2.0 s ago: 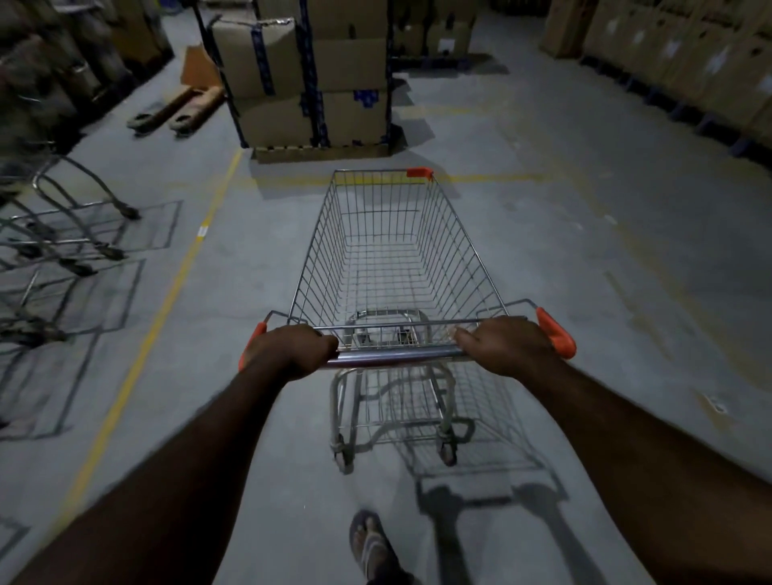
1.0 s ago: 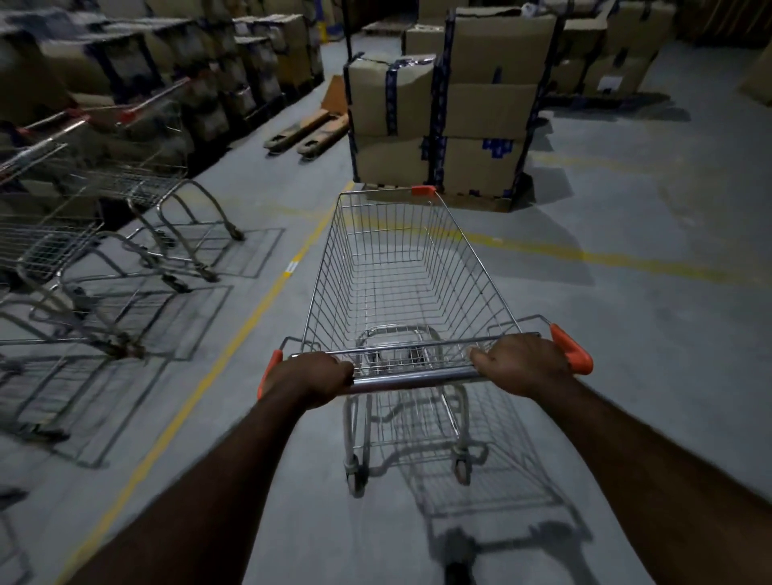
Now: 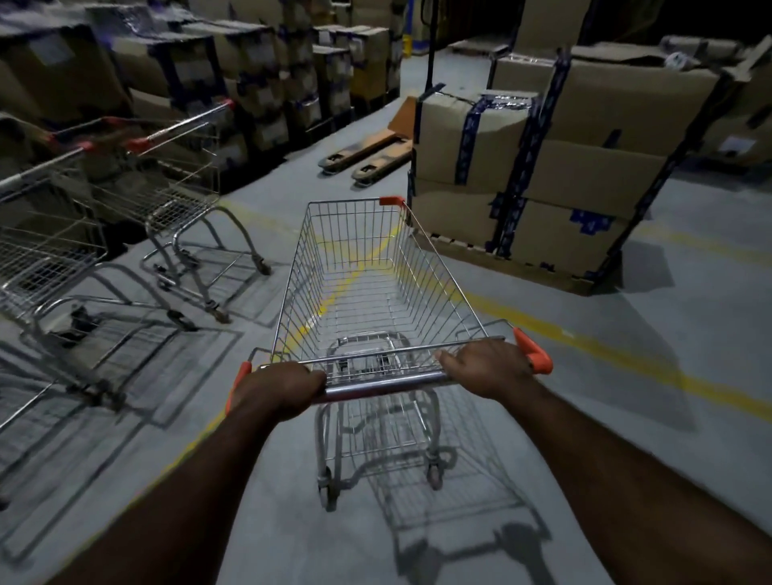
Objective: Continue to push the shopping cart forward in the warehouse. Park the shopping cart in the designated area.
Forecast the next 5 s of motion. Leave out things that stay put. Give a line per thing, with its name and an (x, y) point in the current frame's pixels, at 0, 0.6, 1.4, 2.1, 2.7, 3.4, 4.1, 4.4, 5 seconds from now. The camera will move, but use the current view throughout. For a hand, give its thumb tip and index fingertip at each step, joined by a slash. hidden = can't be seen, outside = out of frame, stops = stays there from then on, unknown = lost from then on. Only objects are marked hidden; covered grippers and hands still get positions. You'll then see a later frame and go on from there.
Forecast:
wire shopping cart with orange handle ends: (368, 302) (359, 186) (322, 119) (311, 89) (274, 81) (253, 74) (261, 62) (261, 62) hidden
left hand: (312, 380)/(303, 394) (322, 250)/(313, 267) (305, 159)/(298, 177) (304, 120)/(300, 137) (277, 107)/(275, 122) (260, 101)/(256, 115) (249, 97)/(237, 96) (210, 92)/(189, 88) (86, 113)/(39, 99)
right hand: (436, 353)/(469, 375) (401, 226)/(419, 241) (358, 151)/(375, 165) (344, 115)/(355, 124) (315, 101)/(322, 109) (289, 91)/(295, 103) (245, 86)/(238, 88) (214, 73)/(203, 78) (92, 94)/(54, 89)

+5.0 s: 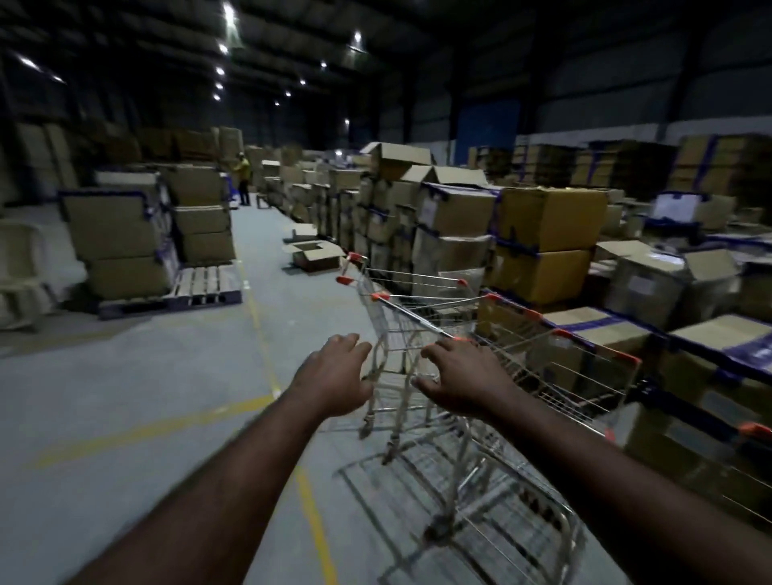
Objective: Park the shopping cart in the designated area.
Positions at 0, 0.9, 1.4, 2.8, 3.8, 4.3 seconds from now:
wire shopping cart with one orange front corner: (404, 296) (404, 296) (404, 296) (396, 296) (393, 291) (380, 292)
left hand: (373, 377)/(368, 341) (304, 281)/(305, 266) (292, 262)/(297, 255) (342, 269)/(344, 268) (339, 269)/(338, 270) (323, 271)/(322, 273)
right hand: (409, 376)/(419, 350) (311, 277)/(322, 269) (305, 260)/(318, 258) (334, 272)/(344, 280) (349, 275)/(358, 286) (334, 277)/(347, 288)

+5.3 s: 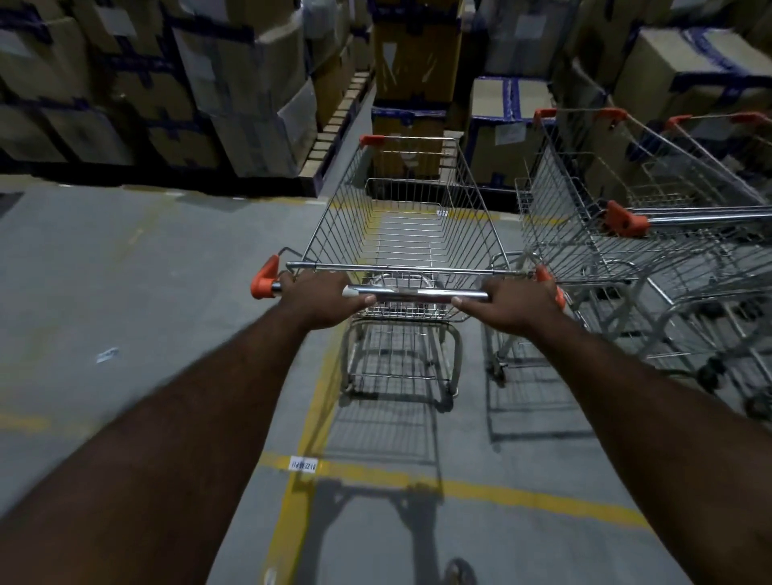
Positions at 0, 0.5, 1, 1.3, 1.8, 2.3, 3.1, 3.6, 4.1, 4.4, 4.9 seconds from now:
wire shopping cart with one orange front corner: (408, 232) (398, 249) (390, 271) (385, 280) (385, 288) (378, 295) (386, 302) (391, 303) (392, 302) (393, 300) (367, 285)
left hand: (376, 296)/(345, 301) (347, 330)/(313, 333) (322, 375)/(283, 386) (315, 402)/(275, 409) (304, 431)/(264, 441) (296, 450)/(263, 442) (263, 483)/(243, 460) (256, 488)/(233, 471) (251, 489)/(239, 471) (249, 488)/(256, 440) (377, 472)/(361, 476)
right hand: (453, 296)/(480, 297) (450, 325)/(478, 328) (438, 354)/(467, 372) (440, 380)/(472, 405) (438, 399)/(472, 428) (442, 427)/(473, 446) (426, 465)/(460, 483) (422, 478)/(457, 502) (422, 479)/(454, 503) (415, 485)/(442, 477) (377, 486)/(405, 491)

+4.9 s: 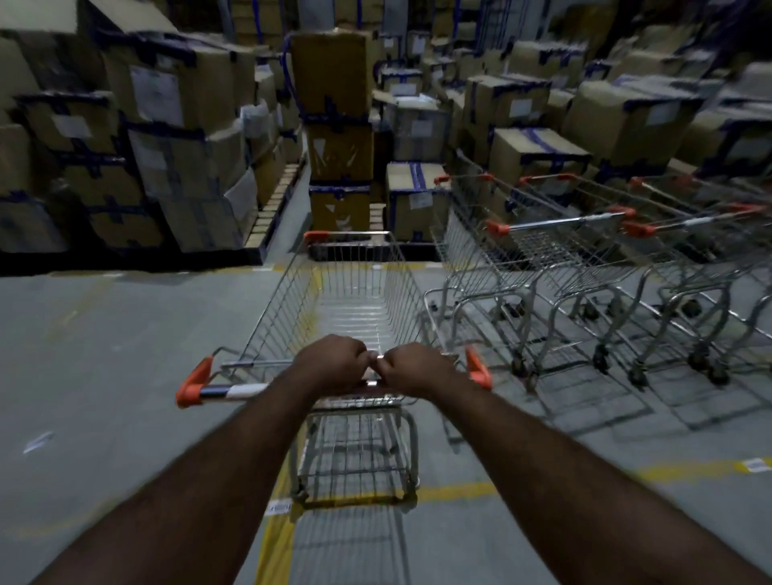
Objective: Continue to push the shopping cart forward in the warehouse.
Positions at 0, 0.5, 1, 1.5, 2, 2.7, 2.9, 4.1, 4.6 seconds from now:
wire shopping cart with two orange front corners: (513, 232) (513, 232) (513, 232) (505, 224) (484, 223) (481, 232) (477, 238) (478, 274) (486, 286)
left hand: (373, 350)/(361, 367) (532, 268)/(515, 279) (574, 220)/(556, 229) (561, 222)/(551, 222) (529, 208)/(517, 223) (520, 214)/(498, 236) (518, 222)/(496, 243) (544, 281)/(506, 303) (548, 309)/(514, 324)
right hand: (374, 358)/(391, 372) (564, 267)/(570, 280) (609, 221)/(618, 235) (580, 211)/(584, 215) (548, 208)/(550, 223) (540, 220)/(559, 240) (539, 227)/(562, 243) (578, 283)/(597, 304) (600, 304)/(612, 329)

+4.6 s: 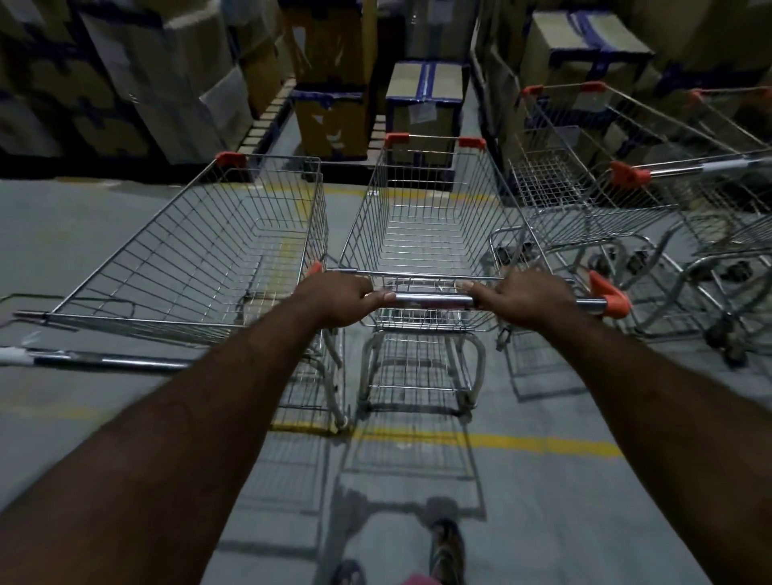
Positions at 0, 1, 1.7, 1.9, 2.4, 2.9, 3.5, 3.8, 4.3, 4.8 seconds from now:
wire shopping cart with two orange front corners: (432, 234) (438, 257) (438, 257) (439, 257) (439, 256) (434, 237) stops
wire shopping cart with white handle label: (609, 163) (609, 163) (609, 163) (609, 163) (609, 163) (609, 163) (609, 163) (609, 163) (615, 156) (593, 159)
left hand: (391, 289)/(368, 299) (382, 332)/(358, 339) (380, 333)/(359, 341) (381, 334)/(360, 341) (383, 328)/(364, 354) (579, 280)/(546, 279) outside/(765, 238) outside/(750, 186) (721, 163)/(706, 168) (693, 152)/(658, 180)
right hand: (463, 290)/(499, 318) (464, 342)/(516, 373) (459, 343)/(510, 375) (459, 344)/(510, 377) (461, 337)/(498, 370) (593, 274)/(609, 291) outside outside (765, 145)/(765, 158) (728, 151)/(727, 178)

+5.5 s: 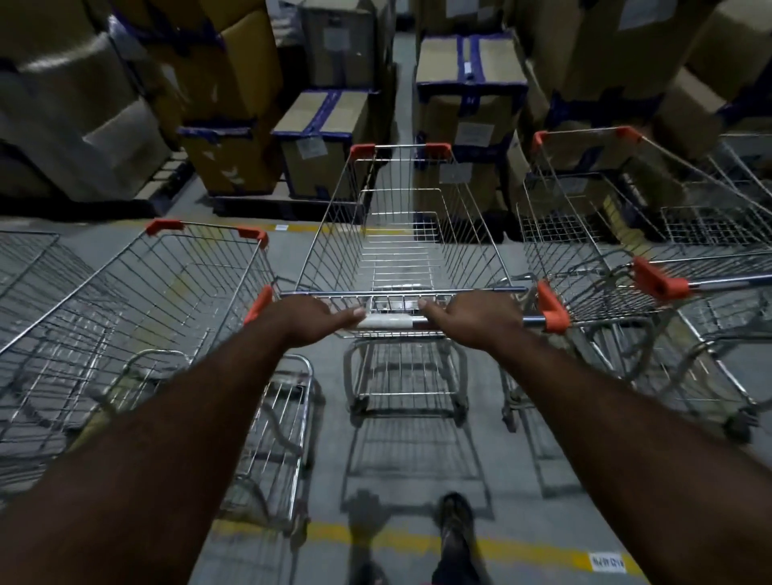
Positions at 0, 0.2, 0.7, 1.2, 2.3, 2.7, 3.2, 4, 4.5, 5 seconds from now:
wire shopping cart with white handle label: (402, 245) (391, 259) (374, 294) (366, 334) (361, 379) (360, 392) (360, 399) stops
left hand: (365, 309)/(331, 331) (335, 346)/(301, 360) (290, 421)/(260, 439) (254, 513)/(224, 540) outside outside outside outside outside outside
right hand: (418, 304)/(456, 333) (425, 337)/(461, 360) (410, 407)/(458, 420) (396, 509)/(454, 507) outside outside outside outside outside outside

